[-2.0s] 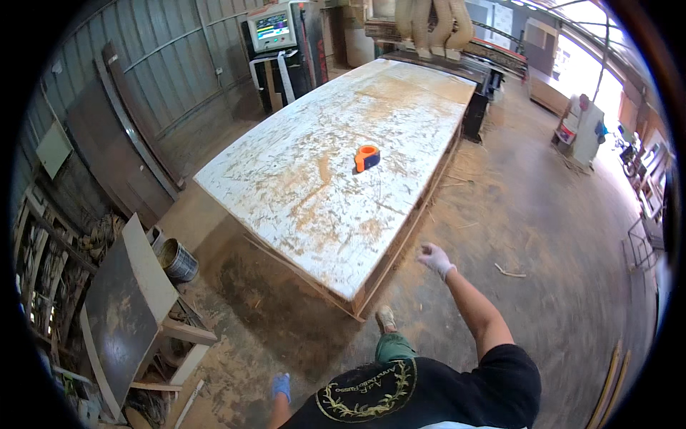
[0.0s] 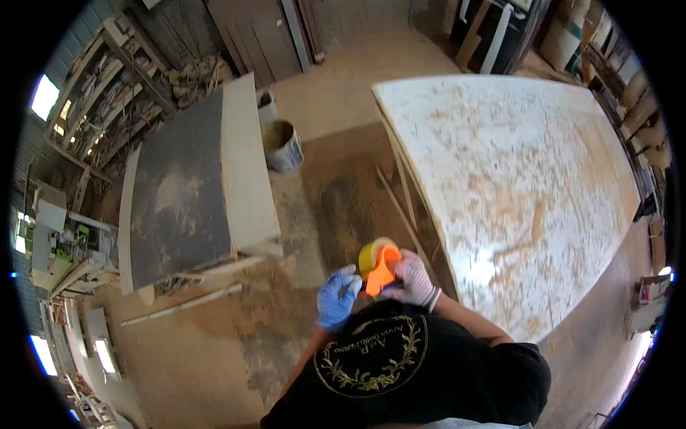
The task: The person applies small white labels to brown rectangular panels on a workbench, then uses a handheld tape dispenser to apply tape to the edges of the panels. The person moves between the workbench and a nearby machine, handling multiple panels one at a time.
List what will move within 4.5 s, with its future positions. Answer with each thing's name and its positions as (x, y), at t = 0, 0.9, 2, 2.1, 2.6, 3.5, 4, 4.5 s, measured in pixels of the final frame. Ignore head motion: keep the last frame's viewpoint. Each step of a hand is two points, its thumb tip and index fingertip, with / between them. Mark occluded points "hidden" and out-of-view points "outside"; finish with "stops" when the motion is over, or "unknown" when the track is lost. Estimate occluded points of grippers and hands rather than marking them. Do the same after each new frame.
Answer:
orange and blue tape dispenser: (381, 266) (318, 75) (404, 16) (418, 16) (494, 22) (571, 4) hidden hidden
left hand: (358, 282)/(356, 273) (306, 98)/(308, 101) (396, 28)/(398, 32) (409, 29)/(412, 32) (452, 26)/(454, 27) (485, 19)/(486, 19) (490, 24)/(488, 24) (482, 26)/(480, 27)
right hand: (384, 293)/(391, 272) (319, 113)/(331, 110) (398, 37)/(407, 43) (411, 38)/(420, 45) (488, 26)/(494, 27) outside unknown

